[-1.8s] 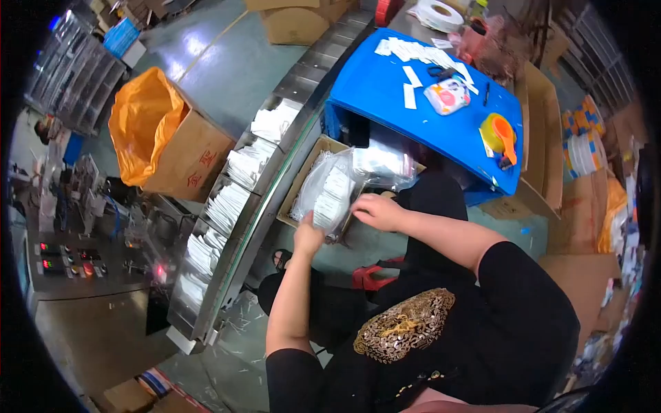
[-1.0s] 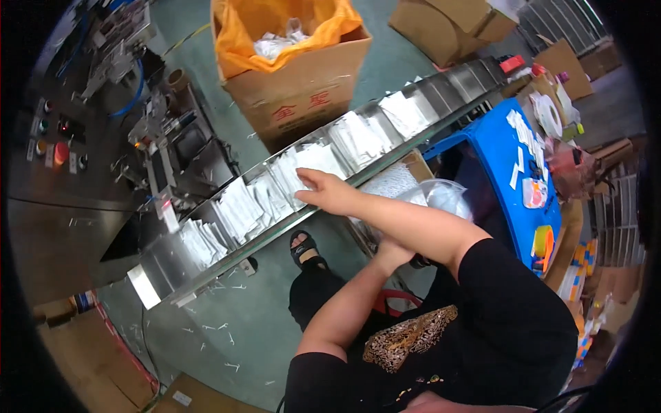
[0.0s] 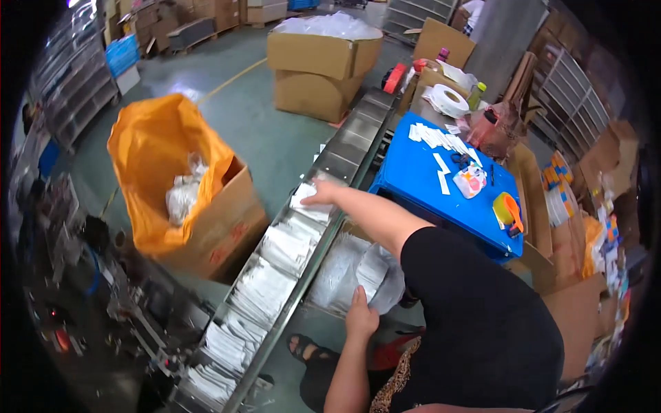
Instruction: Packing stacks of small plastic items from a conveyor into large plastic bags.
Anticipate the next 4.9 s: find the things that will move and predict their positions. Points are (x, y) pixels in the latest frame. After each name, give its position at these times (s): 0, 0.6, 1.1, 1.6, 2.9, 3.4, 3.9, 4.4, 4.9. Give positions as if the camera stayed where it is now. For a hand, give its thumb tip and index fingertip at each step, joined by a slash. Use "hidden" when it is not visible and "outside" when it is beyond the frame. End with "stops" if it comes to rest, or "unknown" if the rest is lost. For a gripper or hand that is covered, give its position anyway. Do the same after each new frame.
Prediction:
stack of white packets: (308, 199) (303, 201) (302, 203) (330, 174) (354, 409) (371, 411) (370, 406) (374, 404) (410, 319)
right hand: (302, 205)/(315, 178) (298, 211)/(305, 184) (305, 223)/(302, 188) (330, 177)/(341, 153) outside/(364, 404) outside/(378, 407) (391, 412)/(368, 396) (394, 407)/(385, 401) (421, 341)/(422, 301)

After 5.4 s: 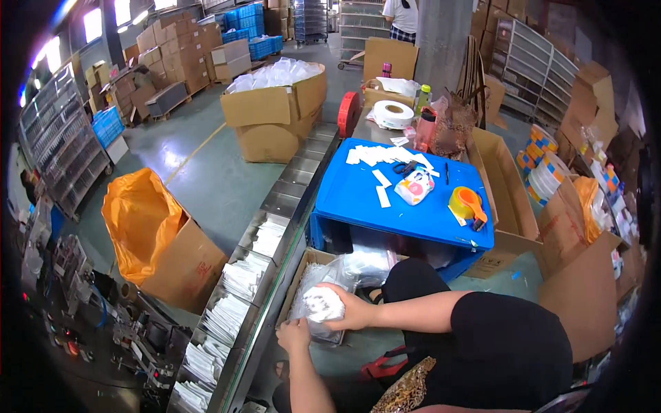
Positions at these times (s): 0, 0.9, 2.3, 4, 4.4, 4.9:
large clear zip bag: (320, 294) (326, 296) (315, 309) (327, 297) stops
stack of white packets: (244, 276) (244, 276) (237, 282) (277, 354) outside outside
left hand: (304, 318)/(299, 320) (325, 326)/(302, 309) (329, 319)/(313, 301) (268, 361)/(250, 346) outside/(269, 401) outside/(294, 408)
right hand: (327, 325)/(317, 285) (319, 311)/(322, 293) (237, 302)/(239, 266) (296, 370)/(274, 322) outside/(287, 398) outside

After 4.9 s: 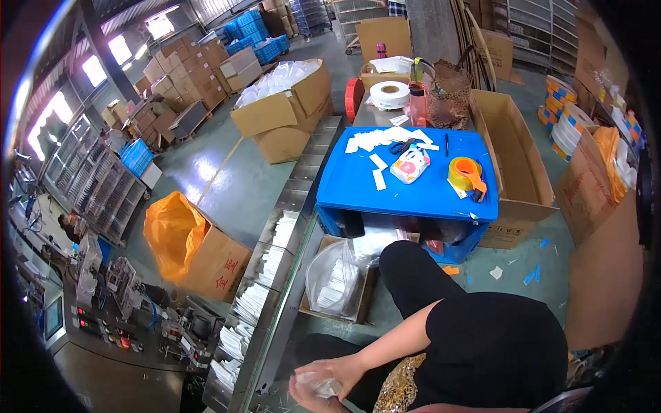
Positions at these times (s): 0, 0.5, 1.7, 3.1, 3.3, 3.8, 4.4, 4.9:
large clear zip bag: (334, 278) (334, 278) (334, 278) (330, 275) (326, 272) (326, 283) (326, 275) (314, 289)
stack of white packets: (318, 385) (321, 387) (315, 383) (349, 272) (342, 272) hidden hidden hidden
left hand: (307, 383)/(296, 374) (302, 381)/(299, 370) (302, 385)/(299, 372) (345, 298)/(327, 284) (342, 293)/(324, 279) (341, 295)/(325, 282) (342, 291)/(330, 280) (340, 289)/(324, 275)
right hand: (343, 397)/(303, 378) (343, 402)/(305, 375) (336, 392)/(297, 369) (352, 275)/(354, 257) (345, 273)/(351, 258) (271, 266)/(268, 253) (274, 279)/(273, 256) (259, 274)/(273, 266)

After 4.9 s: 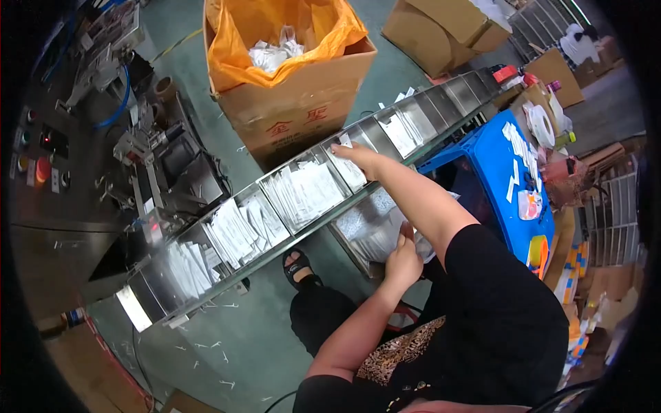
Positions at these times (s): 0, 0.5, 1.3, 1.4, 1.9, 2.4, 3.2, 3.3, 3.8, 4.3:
large clear zip bag: (390, 232) (409, 234) (404, 230) (411, 233) (384, 242) (389, 240) (386, 242) (385, 241) (413, 242) (413, 242)
small stack of white packets: (348, 165) (423, 204) (407, 214) (416, 218) hidden hidden hidden hidden hidden hidden
thick stack of white packets: (303, 192) (303, 192) (303, 192) (303, 192) (303, 192) (301, 191) (318, 180) (324, 174) (422, 192) (370, 337)
left hand: (414, 254)/(408, 223) (409, 253)/(394, 223) (411, 257)/(400, 224) (408, 259)/(398, 226) (413, 255)/(408, 229) (422, 249)/(419, 235) (416, 247)/(404, 217) (412, 251)/(404, 218) (352, 227)/(354, 209) (355, 357)/(317, 311)
right hand: (330, 154)/(340, 150) (421, 214)/(406, 192) (393, 232)/(395, 225) (397, 227)/(401, 223) (308, 185)/(321, 163) (282, 195)/(314, 156) (311, 183)/(322, 147) (322, 174)/(334, 141) (427, 190)/(414, 163) (377, 355)/(375, 301)

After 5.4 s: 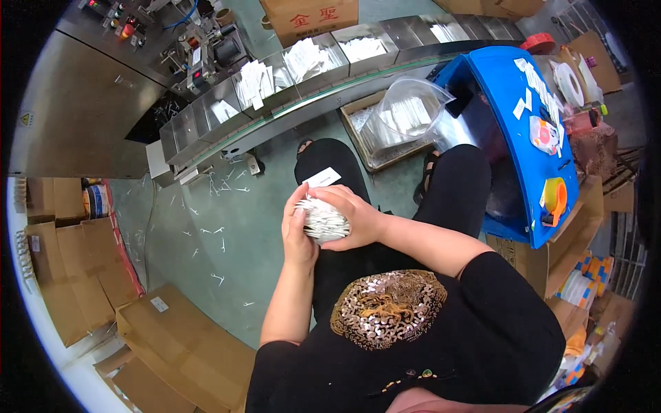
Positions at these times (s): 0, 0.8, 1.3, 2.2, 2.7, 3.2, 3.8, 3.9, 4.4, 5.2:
large clear zip bag: (403, 116) (403, 116) (403, 116) (403, 116) (403, 116) (403, 116) (419, 114) (421, 113) (420, 120) (409, 125)
thick stack of white packets: (323, 219) (322, 215) (318, 219) (328, 224) (328, 228) (430, 100) (424, 123) (425, 122) (422, 113) hidden
single white packet: (322, 178) (328, 174) (310, 151) hidden hidden hidden hidden hidden hidden hidden
left hand: (302, 210)/(305, 184) (304, 206)/(305, 183) (297, 206)/(304, 188) (337, 240)/(307, 198) (296, 215)/(316, 193) (371, 117)/(375, 111) (391, 134)/(385, 109) (392, 131)/(385, 107) (391, 132)/(385, 106) (278, 171)/(277, 168)
right hand: (330, 241)/(317, 193) (326, 240)/(315, 189) (326, 236)/(311, 193) (336, 249)/(322, 208) (333, 244)/(322, 199) (415, 121)/(435, 84) (410, 126)/(429, 102) (410, 126)/(430, 103) (398, 114)/(404, 117) (482, 164)/(482, 152)

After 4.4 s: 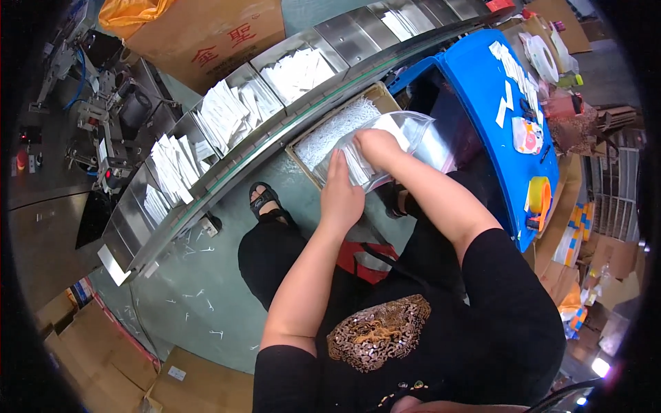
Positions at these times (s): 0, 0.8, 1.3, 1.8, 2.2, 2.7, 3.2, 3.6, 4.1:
large clear zip bag: (384, 151) (371, 157) (371, 157) (371, 157) (371, 157) (371, 157) (371, 157) (371, 157) (354, 164)
single white packet: hidden hidden hidden hidden hidden (261, 228) (364, 185) hidden hidden
left hand: (354, 185)/(340, 151) (236, 240)/(234, 234) (239, 219)/(231, 215) (255, 259)/(251, 253) (254, 260)/(251, 256) (254, 226)/(254, 220) (356, 196)/(350, 175) (373, 154)/(360, 148) (353, 120)/(348, 139)
right hand: (355, 144)/(362, 144) (463, 191)/(462, 178) (472, 202)/(471, 185) (469, 204)/(469, 186) (469, 205)/(470, 187) (464, 209)/(465, 191) (448, 202)/(451, 189) (380, 200)/(371, 197) (385, 162)/(359, 155)

